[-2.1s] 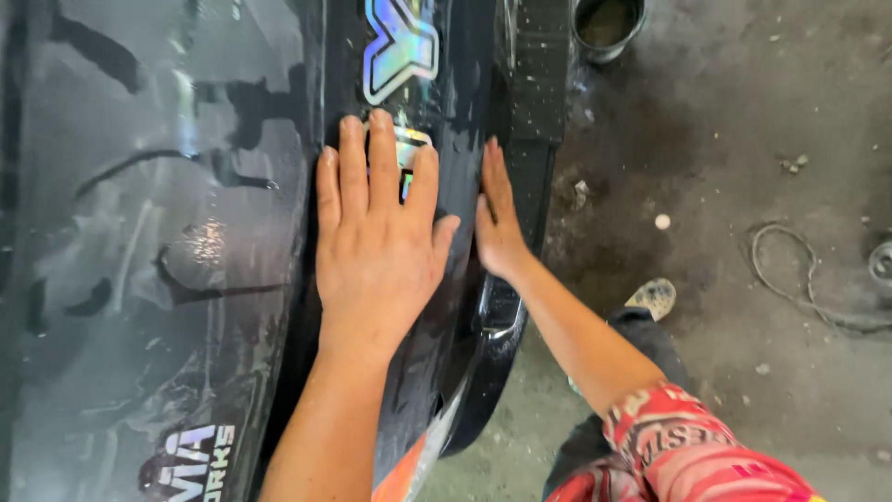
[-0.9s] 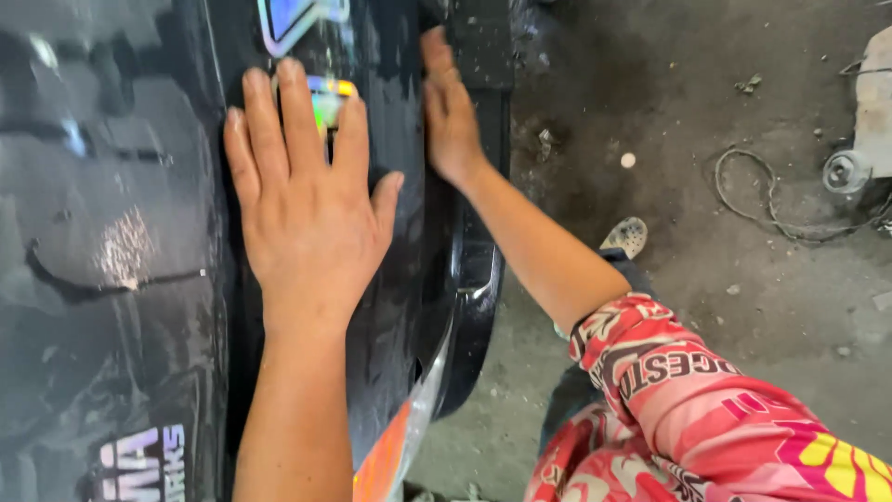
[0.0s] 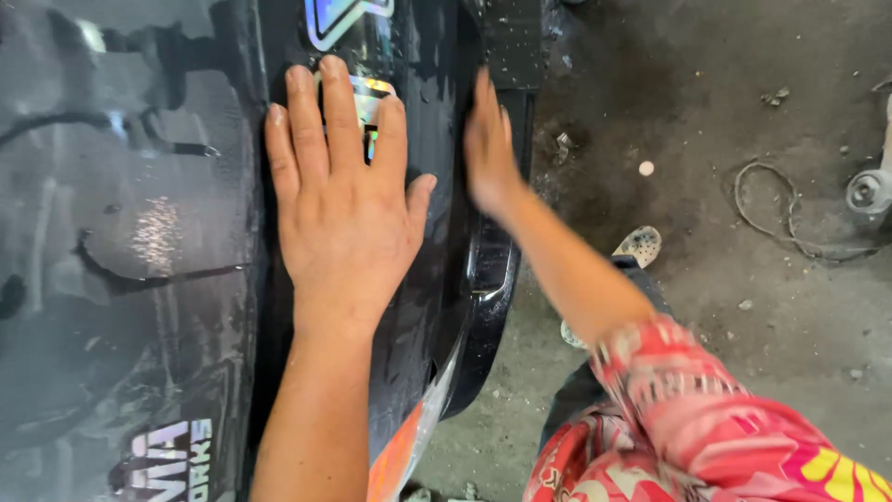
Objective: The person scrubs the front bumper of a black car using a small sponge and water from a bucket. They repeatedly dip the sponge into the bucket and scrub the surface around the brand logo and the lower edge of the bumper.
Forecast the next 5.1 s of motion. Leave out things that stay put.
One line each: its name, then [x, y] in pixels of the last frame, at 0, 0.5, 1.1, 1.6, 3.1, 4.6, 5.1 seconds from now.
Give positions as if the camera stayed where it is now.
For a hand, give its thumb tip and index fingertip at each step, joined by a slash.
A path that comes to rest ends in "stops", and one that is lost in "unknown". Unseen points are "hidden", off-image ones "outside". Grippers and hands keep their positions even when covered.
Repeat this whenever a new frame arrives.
small dark grey sponge pad: [482, 73] [497, 83] hidden hidden hidden hidden [480, 226]
left hand: [424, 182]/[387, 93] [425, 181]/[392, 93] [425, 180]/[390, 95] [425, 185]/[390, 100] [423, 185]/[389, 95] [432, 173]/[399, 101] [443, 170]/[402, 103]
right hand: [470, 139]/[481, 89] [487, 85]/[492, 55] [476, 188]/[486, 150] [456, 208]/[472, 157] [465, 72]/[474, 29] [490, 101]/[492, 74] [476, 204]/[486, 159]

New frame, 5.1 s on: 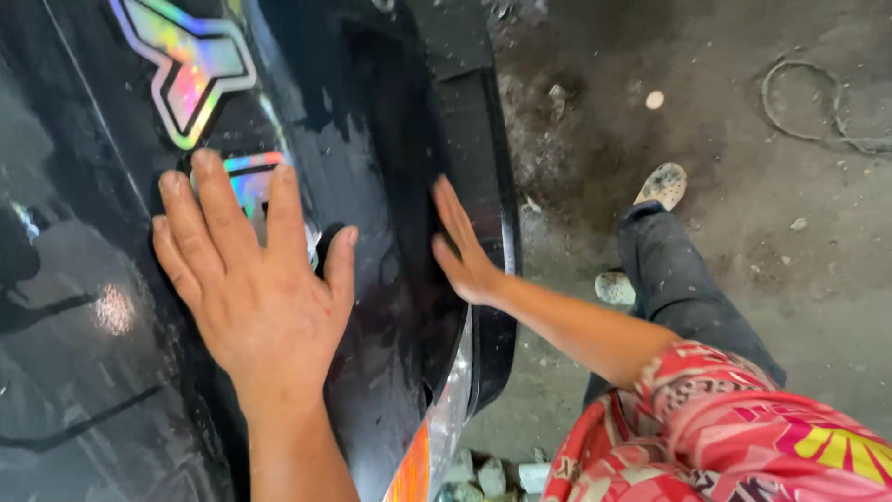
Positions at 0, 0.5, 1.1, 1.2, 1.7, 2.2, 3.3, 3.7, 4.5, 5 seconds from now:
small dark grey sponge pad: [446, 240] [460, 258] [444, 181] [441, 166] [425, 90] hidden hidden [420, 116] [478, 236] [558, 226]
left hand: [350, 228]/[283, 178] [346, 232]/[279, 180] [347, 234]/[279, 174] [346, 233]/[277, 175] [345, 236]/[276, 178] [344, 241]/[276, 181] [335, 248]/[255, 180] [335, 249]/[255, 182] [343, 266]/[258, 205] [327, 250]/[235, 198]
right hand: [435, 220]/[437, 169] [450, 233]/[453, 193] [418, 118]/[421, 72] [408, 104]/[414, 57] [400, 90]/[391, 51] [374, 102]/[363, 56] [411, 145]/[417, 98] [412, 126]/[415, 85] [471, 243]/[466, 208] [559, 236]/[545, 216]

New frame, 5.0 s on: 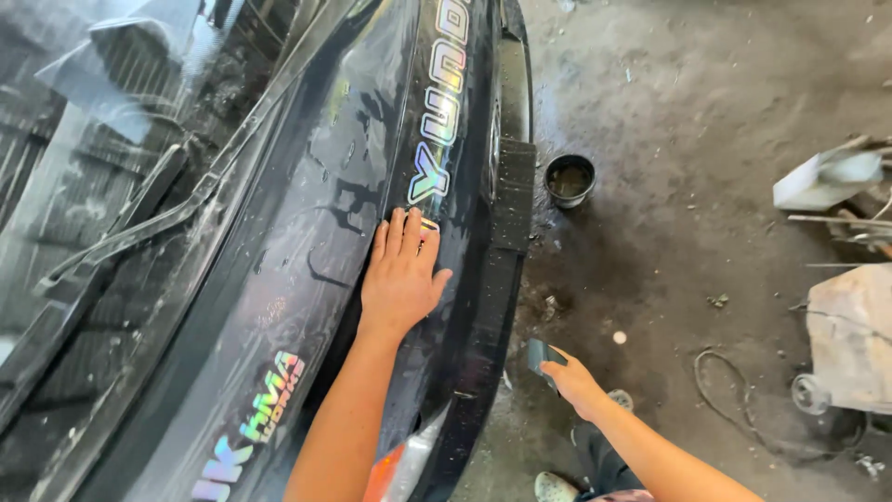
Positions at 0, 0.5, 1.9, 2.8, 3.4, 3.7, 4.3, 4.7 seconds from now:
small dark grey sponge pad: [542, 360] [556, 381] [621, 365] [602, 362] [596, 340] [620, 334] [575, 337] [503, 257]
right hand: [542, 364]/[535, 351] [557, 385]/[547, 373] [626, 365]/[620, 351] [608, 358]/[608, 334] [611, 361]/[596, 336] [620, 344]/[611, 327] [584, 349]/[583, 337] [499, 273]/[513, 237]

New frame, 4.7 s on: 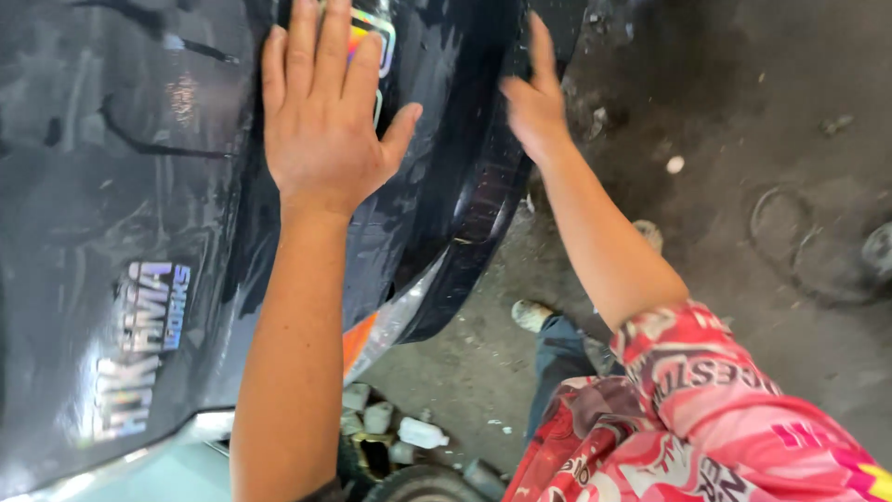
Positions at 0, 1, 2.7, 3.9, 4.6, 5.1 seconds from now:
small dark grey sponge pad: [517, 63] [445, 104] hidden hidden hidden hidden
left hand: [408, 110]/[369, 41] [425, 127]/[383, 33] unknown
right hand: [507, 90]/[536, 25] [447, 89]/[458, 38] [445, 100]/[453, 66] [486, 77]/[491, 61] [438, 216]/[458, 178] [332, 135]/[342, 116]

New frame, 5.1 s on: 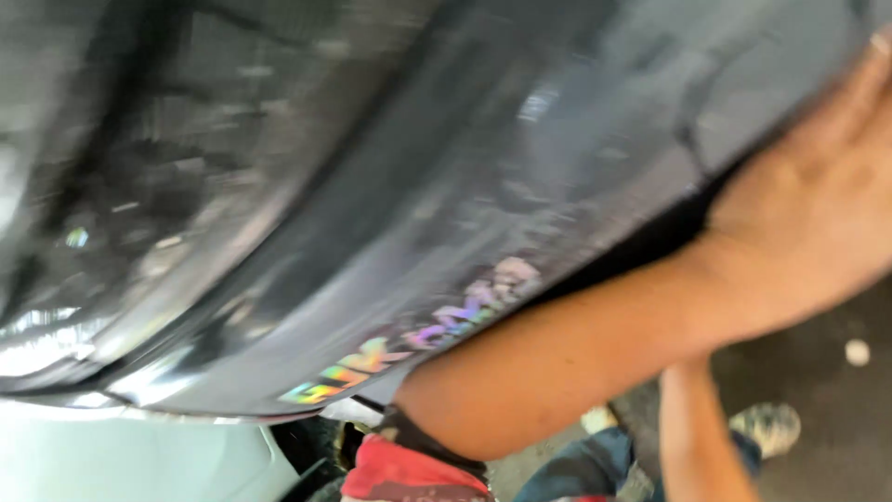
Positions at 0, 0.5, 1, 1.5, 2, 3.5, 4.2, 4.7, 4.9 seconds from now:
small dark grey sponge pad: hidden hidden hidden [640, 386] [771, 357] [790, 427] [727, 433] [646, 434] [662, 451]
right hand: [643, 180]/[642, 159] [662, 201]/[659, 184] [743, 248]/[730, 233] [652, 361]/[684, 328] [764, 365]/[753, 342] [842, 450]/[815, 389] [745, 445]/[729, 419] [657, 442]/[654, 417] [668, 461]/[671, 425]

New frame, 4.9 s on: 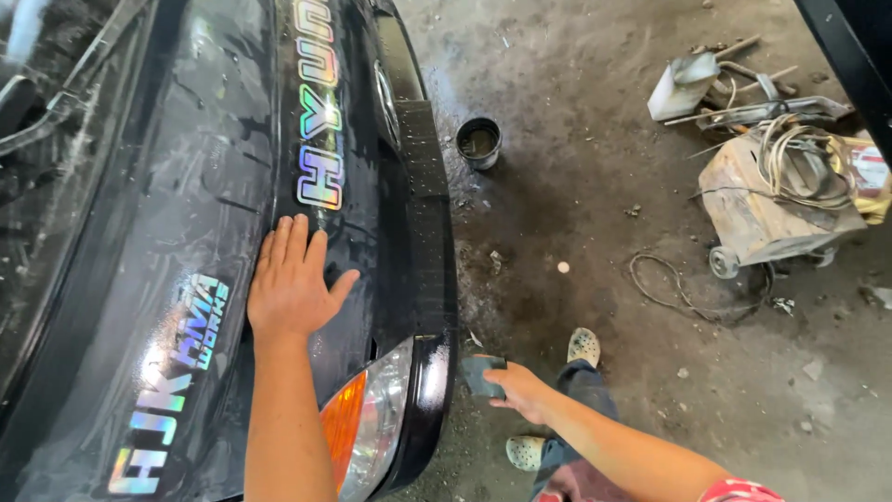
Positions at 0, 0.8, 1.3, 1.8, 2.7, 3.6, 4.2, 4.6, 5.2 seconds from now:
small dark grey sponge pad: [482, 375] [495, 353] [490, 365] [458, 348] [476, 354] [426, 297] [420, 319] [418, 328] [422, 314]
right hand: [485, 375]/[474, 359] [497, 357]/[493, 348] [492, 364]/[488, 358] [461, 341]/[456, 340] [478, 353]/[475, 348] [428, 305]/[422, 282] [429, 331]/[425, 306] [420, 335]/[411, 306] [416, 321]/[417, 305]

